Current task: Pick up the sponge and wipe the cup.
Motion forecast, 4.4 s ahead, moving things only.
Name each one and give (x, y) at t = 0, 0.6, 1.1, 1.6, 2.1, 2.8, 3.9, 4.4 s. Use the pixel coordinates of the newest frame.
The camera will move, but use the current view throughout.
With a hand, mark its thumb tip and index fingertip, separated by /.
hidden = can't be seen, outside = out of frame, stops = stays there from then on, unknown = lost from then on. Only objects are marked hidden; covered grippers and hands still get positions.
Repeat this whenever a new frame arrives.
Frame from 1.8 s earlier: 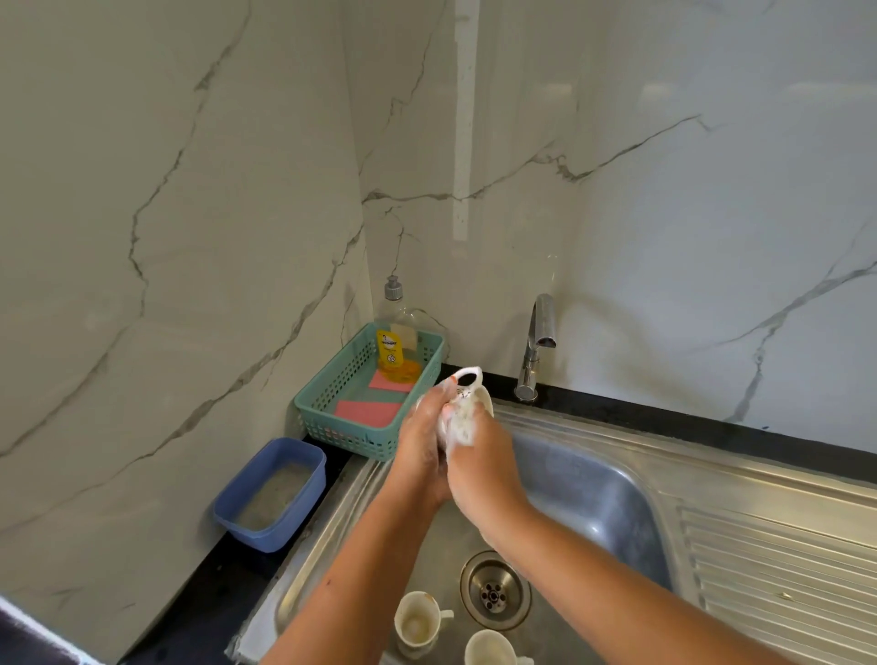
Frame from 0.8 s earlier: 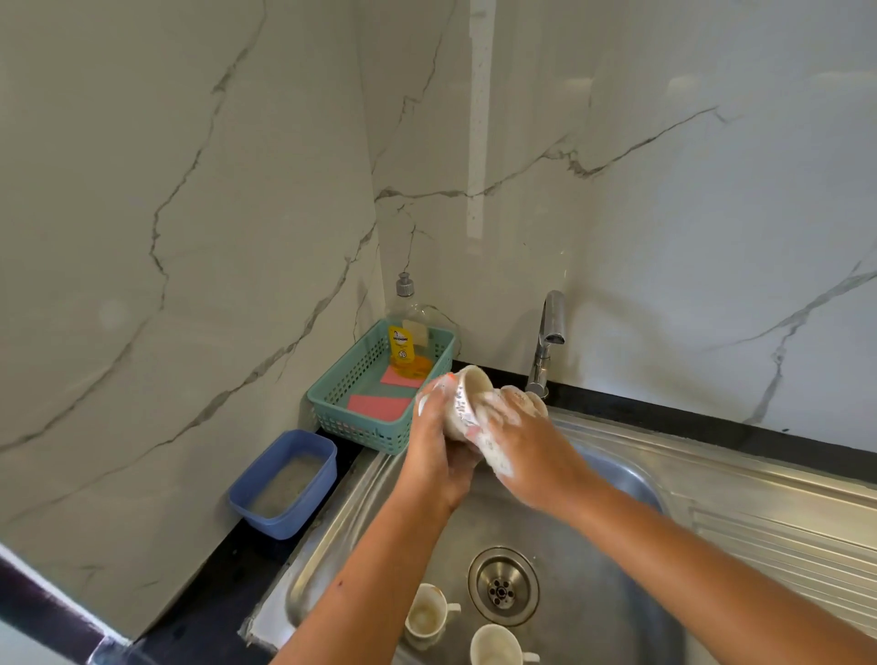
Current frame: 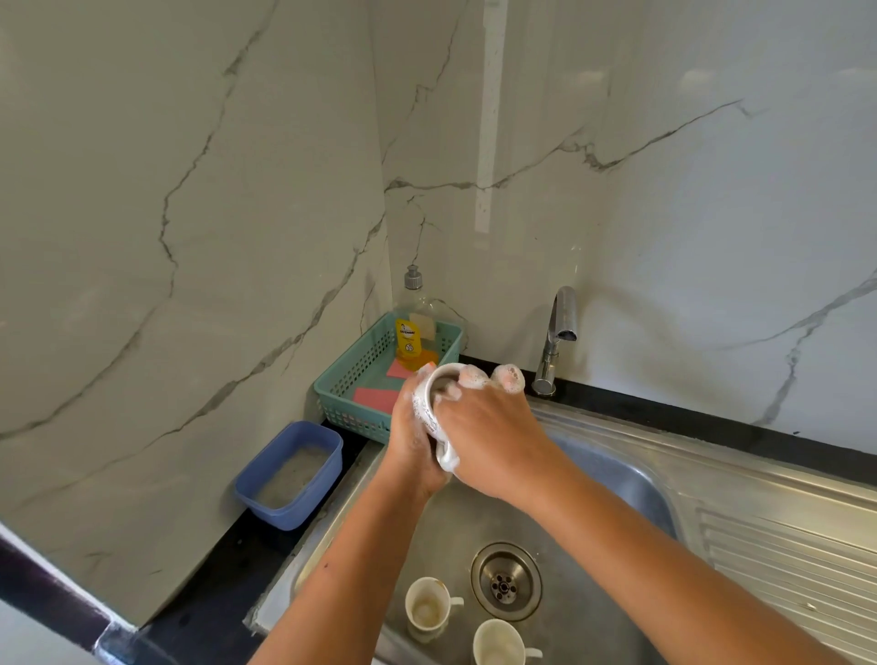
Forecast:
white cup with patterned rim: (441, 398) (455, 422) (469, 417) (453, 376) (473, 382) (498, 415) (491, 420) (481, 400)
soapy pink sponge: hidden hidden (490, 408) (502, 389) (514, 443) (518, 381) (548, 381) (503, 380)
left hand: (438, 366)/(473, 389) (449, 375)/(471, 396) (484, 389)/(492, 387) (481, 380)/(440, 361) (499, 384)/(461, 363) (497, 367)/(484, 409) (483, 368)/(487, 386) (462, 369)/(488, 375)
right hand: (459, 446)/(445, 420) (444, 442)/(434, 421) (447, 447)/(455, 409) (487, 386)/(462, 384) (504, 389)/(500, 402) (516, 367)/(508, 378) (538, 365)/(541, 366) (491, 396)/(497, 369)

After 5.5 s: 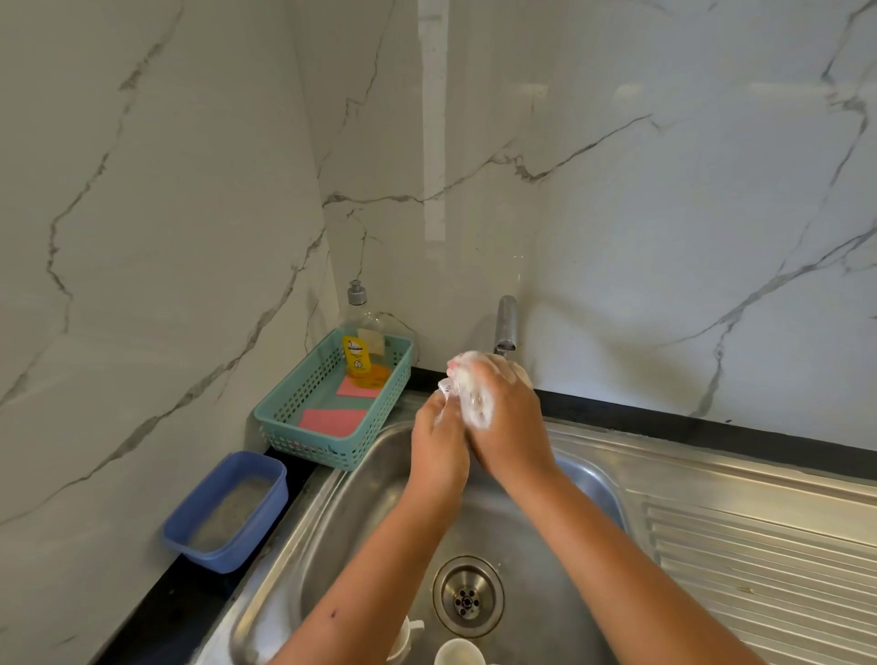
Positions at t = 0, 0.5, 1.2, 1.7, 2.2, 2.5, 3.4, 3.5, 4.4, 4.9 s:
white cup with patterned rim: (455, 395) (451, 423) (445, 398) (440, 409) (467, 390) (479, 387) (457, 490) (444, 486) (395, 480) (434, 526)
soapy pink sponge: (458, 370) (437, 378) (477, 367) hidden hidden hidden hidden hidden hidden (472, 524)
left hand: (453, 387)/(483, 399) (435, 370)/(472, 389) (419, 366)/(455, 376) (454, 386)/(457, 434) (517, 410)/(436, 361) (524, 428)/(454, 354) (470, 521)/(479, 448) (459, 517)/(473, 447) (420, 507)/(435, 454) (463, 565)/(460, 512)
right hand: (463, 382)/(453, 370) (450, 407)/(443, 369) (462, 381)/(456, 362) (465, 390)/(452, 405) (463, 382)/(465, 410) (479, 383)/(471, 401) (470, 508)/(476, 496) (480, 500)/(460, 498) (435, 511)/(412, 508) (467, 520)/(459, 516)

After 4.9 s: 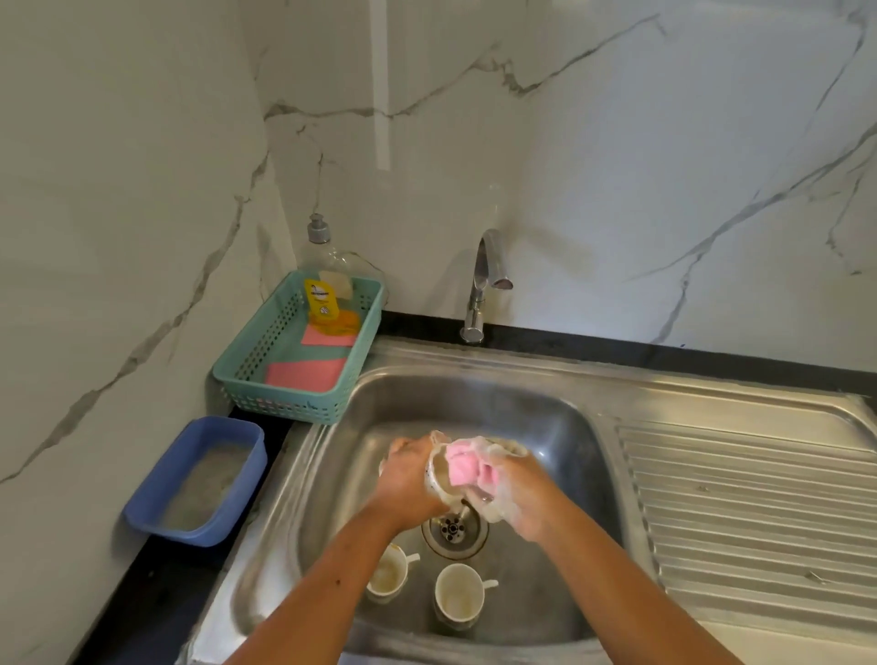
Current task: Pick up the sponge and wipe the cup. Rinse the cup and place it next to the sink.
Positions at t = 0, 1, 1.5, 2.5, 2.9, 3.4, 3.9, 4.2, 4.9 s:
white cup with patterned rim: (443, 474) (524, 573) (514, 564) stops
soapy pink sponge: (467, 465) (543, 523) (498, 484) (220, 466) (224, 475) stops
left hand: (465, 504)/(456, 455) (533, 620)/(522, 545) (494, 571)/(479, 528) (214, 578)/(227, 575) (295, 527)/(307, 524) (415, 392)/(417, 392) (435, 374)/(437, 373) (445, 376)/(447, 375) (459, 387)/(461, 388)
right hand: (467, 463)/(458, 460) (544, 521)/(550, 515) (509, 477)/(499, 476) (220, 445)/(213, 447) (294, 413)/(280, 415) (481, 350)/(484, 340) (487, 320)/(481, 316) (490, 315)/(484, 315) (477, 314)/(478, 317)

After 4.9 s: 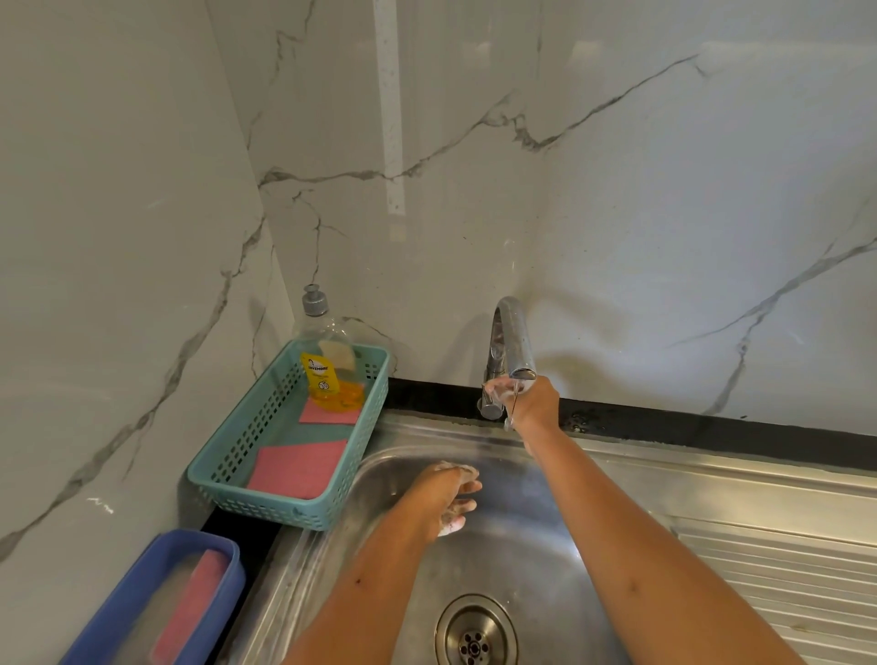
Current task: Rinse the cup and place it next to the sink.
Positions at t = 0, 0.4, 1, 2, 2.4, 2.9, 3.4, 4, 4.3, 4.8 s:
white cup with patterned rim: outside outside outside outside outside outside (490, 490) (491, 469) (482, 455) (493, 453)
left hand: (475, 479)/(478, 478) (479, 489)/(481, 488) (490, 507)/(498, 512) (539, 505)/(538, 492) (513, 477)/(523, 476) (499, 495)/(504, 493) (465, 458)/(481, 480) (495, 485)/(493, 457) (493, 477)/(472, 444) (471, 460)/(467, 431)
right hand: (494, 388)/(496, 391) (502, 400)/(493, 408) (487, 453)/(486, 465) (549, 478)/(538, 478) (547, 632)/(536, 609) outside (495, 482)/(496, 491) (501, 460)/(505, 447) (490, 468)/(495, 467) (498, 454)/(508, 453)

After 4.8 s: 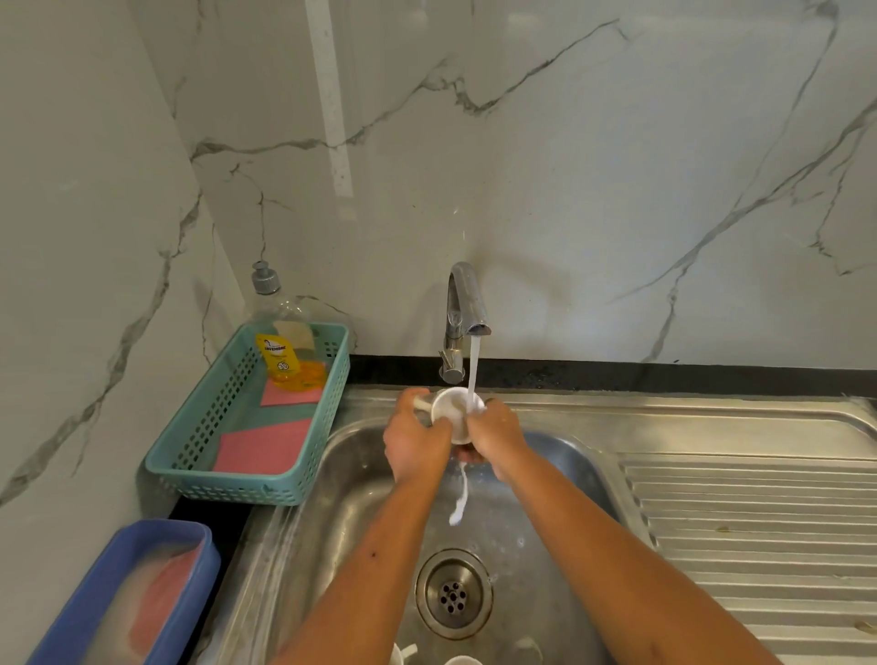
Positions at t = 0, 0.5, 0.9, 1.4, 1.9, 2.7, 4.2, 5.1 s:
white cup with patterned rim: (456, 413) (446, 417) (449, 467) (447, 417) (450, 408) (460, 436) (440, 427) (459, 409)
left hand: (436, 421)/(430, 394) (448, 428)/(453, 398) (457, 454)/(472, 429) (452, 421)/(450, 391) (455, 426)/(458, 390) (448, 423)/(440, 399) (442, 393)/(437, 404) (422, 387)/(429, 390)
right hand: (461, 414)/(471, 413) (454, 435)/(457, 432) (459, 424)/(458, 404) (457, 415)/(465, 390) (457, 410)/(461, 388) (464, 415)/(469, 416) (455, 380)/(453, 385) (446, 361)/(433, 364)

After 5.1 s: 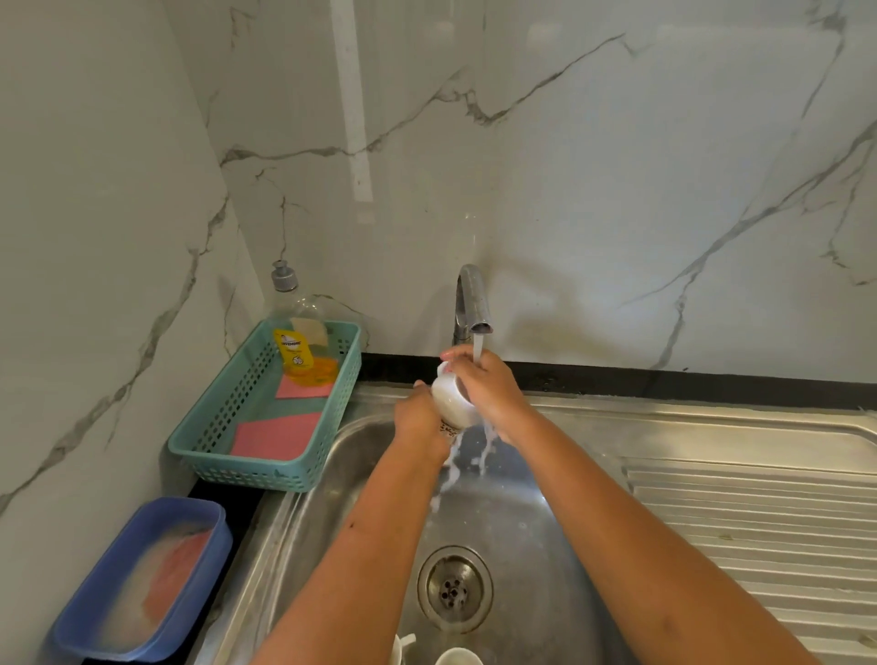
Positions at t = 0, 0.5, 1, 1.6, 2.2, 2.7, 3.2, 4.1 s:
white cup with patterned rim: (456, 398) (458, 406) (454, 377) (456, 393) (473, 392) (473, 401) (481, 392) (482, 395)
left hand: (429, 384)/(436, 387) (454, 373)/(426, 363) (459, 386)/(424, 334) (423, 366)/(423, 360) (463, 355)/(449, 353) (475, 349)/(498, 374) (464, 354)/(467, 359) (488, 366)/(468, 356)
right hand: (452, 359)/(440, 361) (467, 347)/(466, 373) (474, 345)/(464, 383) (464, 356)/(466, 364) (468, 361)/(452, 367) (470, 342)/(467, 368) (460, 333)/(454, 375) (483, 361)/(466, 373)

